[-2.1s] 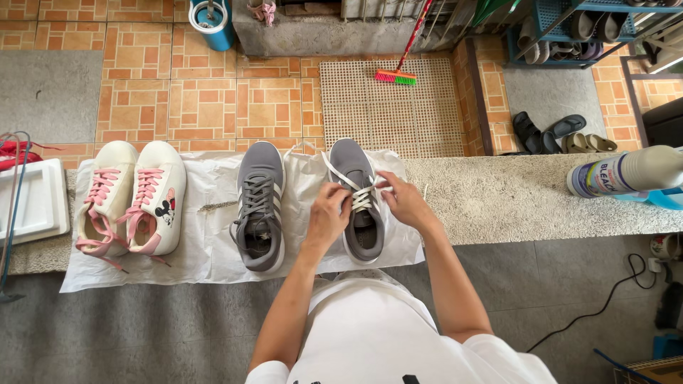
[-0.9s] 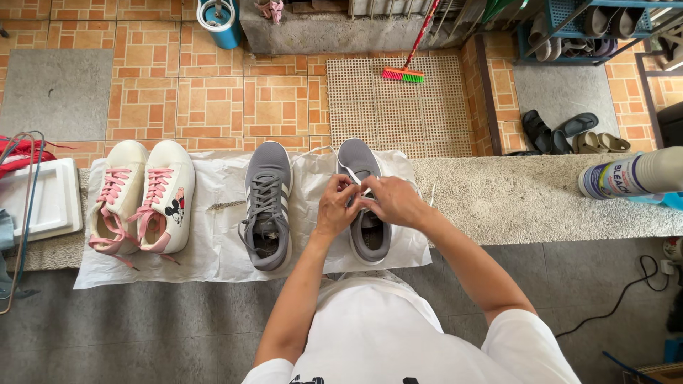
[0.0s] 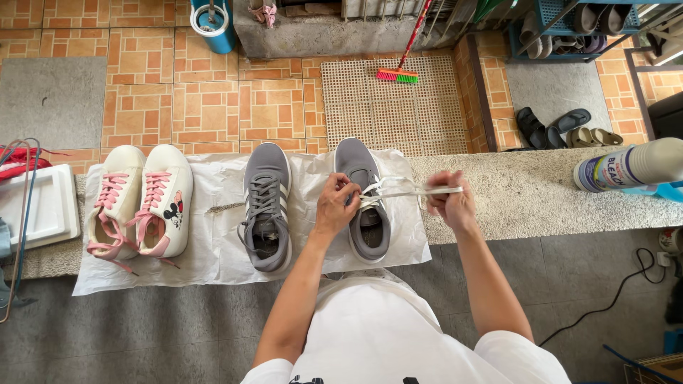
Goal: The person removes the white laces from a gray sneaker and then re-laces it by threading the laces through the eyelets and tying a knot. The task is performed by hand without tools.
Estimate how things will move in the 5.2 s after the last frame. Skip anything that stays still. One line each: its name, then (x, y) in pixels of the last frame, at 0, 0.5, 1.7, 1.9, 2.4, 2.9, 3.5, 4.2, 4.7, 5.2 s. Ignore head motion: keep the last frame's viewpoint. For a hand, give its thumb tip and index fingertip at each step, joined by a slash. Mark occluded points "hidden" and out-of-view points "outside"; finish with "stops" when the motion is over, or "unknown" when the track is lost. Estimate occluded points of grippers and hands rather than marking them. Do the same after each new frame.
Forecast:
white shoelace: (386, 194) (375, 195) (369, 201) (368, 200) (373, 201) (354, 195) (361, 202) (364, 201) (367, 202) (362, 196)
left hand: (357, 194)/(358, 191) (358, 194)/(359, 191) (357, 202)/(361, 195) (354, 197)/(359, 196) (377, 193)/(372, 184) (336, 164)/(330, 166) (326, 195)/(345, 171) (341, 206)/(343, 196) (363, 220)/(360, 202) (357, 220)/(361, 209)
right hand: (461, 175)/(432, 188) (427, 201)/(406, 187) (380, 222)/(379, 183) (380, 215)/(385, 176) (376, 207)/(384, 175) (378, 210)/(383, 175) (375, 211)/(380, 175) (377, 211)/(379, 175) (384, 202)/(378, 193) (377, 181)/(379, 175)

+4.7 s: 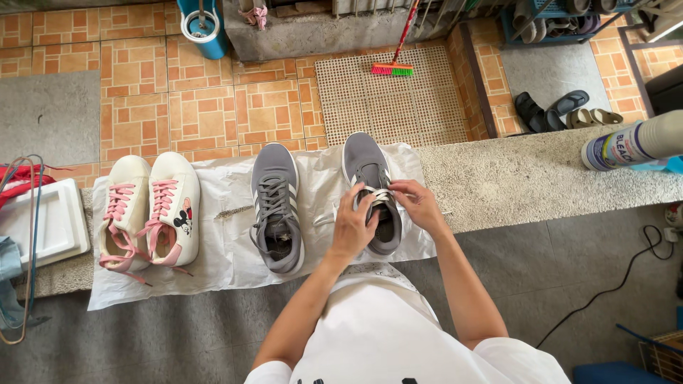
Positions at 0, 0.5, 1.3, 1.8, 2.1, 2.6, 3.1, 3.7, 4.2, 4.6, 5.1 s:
white shoelace: (379, 195) (373, 189) (371, 189) (370, 187) (371, 187) (368, 187) (368, 185) (376, 188) (382, 186) (382, 185) (378, 191)
left hand: (377, 213)/(373, 195) (371, 213)/(374, 202) (370, 210)/(357, 195) (366, 212)/(358, 197) (367, 211)/(359, 198) (367, 211)/(358, 198) (373, 208)/(365, 200) (384, 223)/(380, 217) (381, 220)/(384, 211) (391, 214)/(388, 204) (396, 216)/(389, 201)
right hand: (395, 194)/(389, 186) (387, 173)/(389, 167) (381, 202)/(379, 185) (382, 195)/(375, 189) (380, 190)/(381, 187) (370, 194)/(370, 184) (382, 175)/(380, 166) (482, 104)/(484, 102) (540, 82)/(537, 81) (466, 131)/(458, 129) (390, 182)/(381, 174)

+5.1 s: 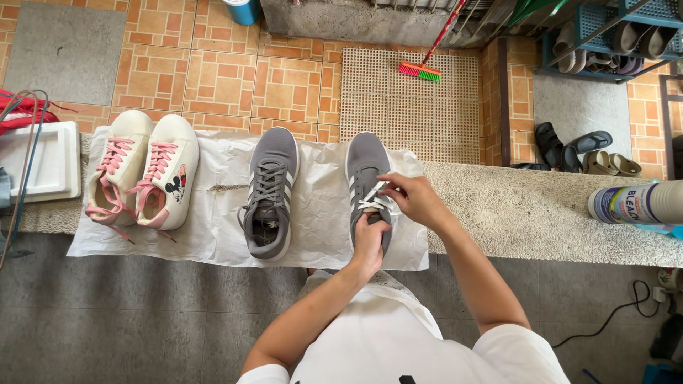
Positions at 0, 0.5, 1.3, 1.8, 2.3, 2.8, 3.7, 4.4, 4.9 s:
left hand: (387, 226)/(384, 209) (388, 224)/(383, 204) (369, 208)/(373, 201) (379, 210)/(377, 199) (382, 209)/(379, 199) (383, 209)/(380, 200) (385, 209)/(381, 198) stops
right hand: (388, 192)/(379, 182) (380, 202)/(372, 194) (395, 205)/(390, 200) (393, 195)/(393, 192) (394, 192)/(398, 190) (392, 196)/(395, 194) (375, 191)/(376, 185) (377, 193)/(384, 191) (340, 106)/(343, 112)

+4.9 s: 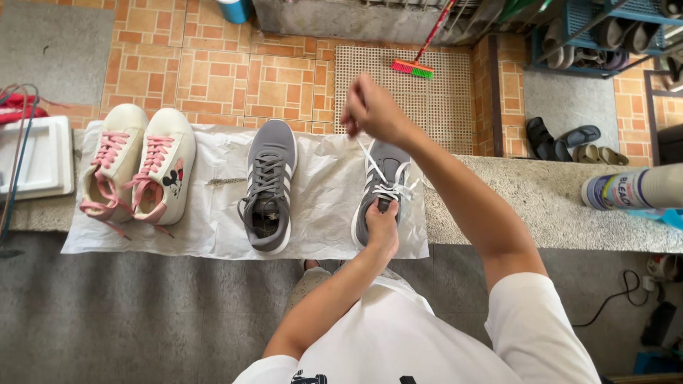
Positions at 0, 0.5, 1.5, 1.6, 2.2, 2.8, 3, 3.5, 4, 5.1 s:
left hand: (396, 201)/(391, 192) (396, 200)/(391, 190) (391, 195)/(389, 187) (389, 194)/(388, 186) (391, 194)/(388, 184) (395, 194)/(391, 185) (397, 194)/(392, 185) (403, 200)/(394, 187) (374, 185)/(385, 172) (387, 179)/(385, 175)

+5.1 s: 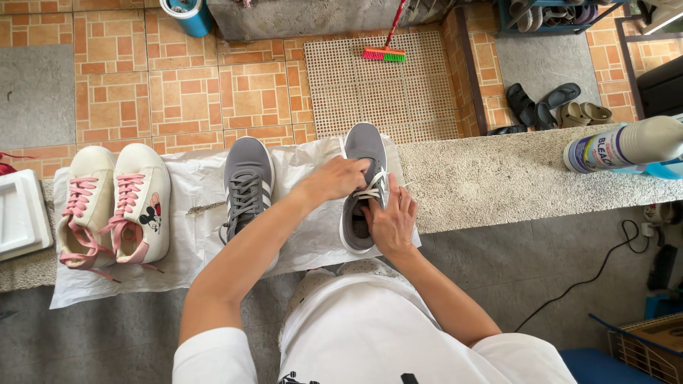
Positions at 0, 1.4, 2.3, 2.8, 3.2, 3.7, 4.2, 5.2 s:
left hand: (360, 183)/(358, 178) (360, 175)/(358, 173) (368, 166)/(363, 164) (362, 172)/(367, 174) (362, 179)/(363, 173) (365, 173)/(365, 164) (361, 174)/(355, 165) (338, 168)/(348, 161)
right hand: (364, 209)/(369, 198) (365, 208)/(369, 195) (374, 208)/(368, 191) (380, 199)/(386, 186) (375, 198)/(375, 184) (376, 197)/(372, 187) (374, 195)/(378, 178) (382, 193)/(381, 178)

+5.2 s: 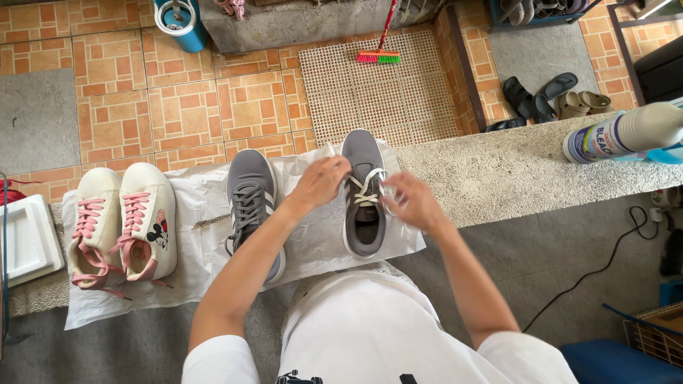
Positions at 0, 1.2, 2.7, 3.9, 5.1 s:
left hand: (337, 176)/(346, 169) (354, 222)/(355, 191) (399, 189)/(387, 156) (361, 189)/(362, 190) (358, 191)/(360, 185)
right hand: (383, 199)/(380, 184) (417, 165)/(407, 153) (374, 173)/(375, 168) (385, 191)/(379, 186) (372, 198)/(379, 192)

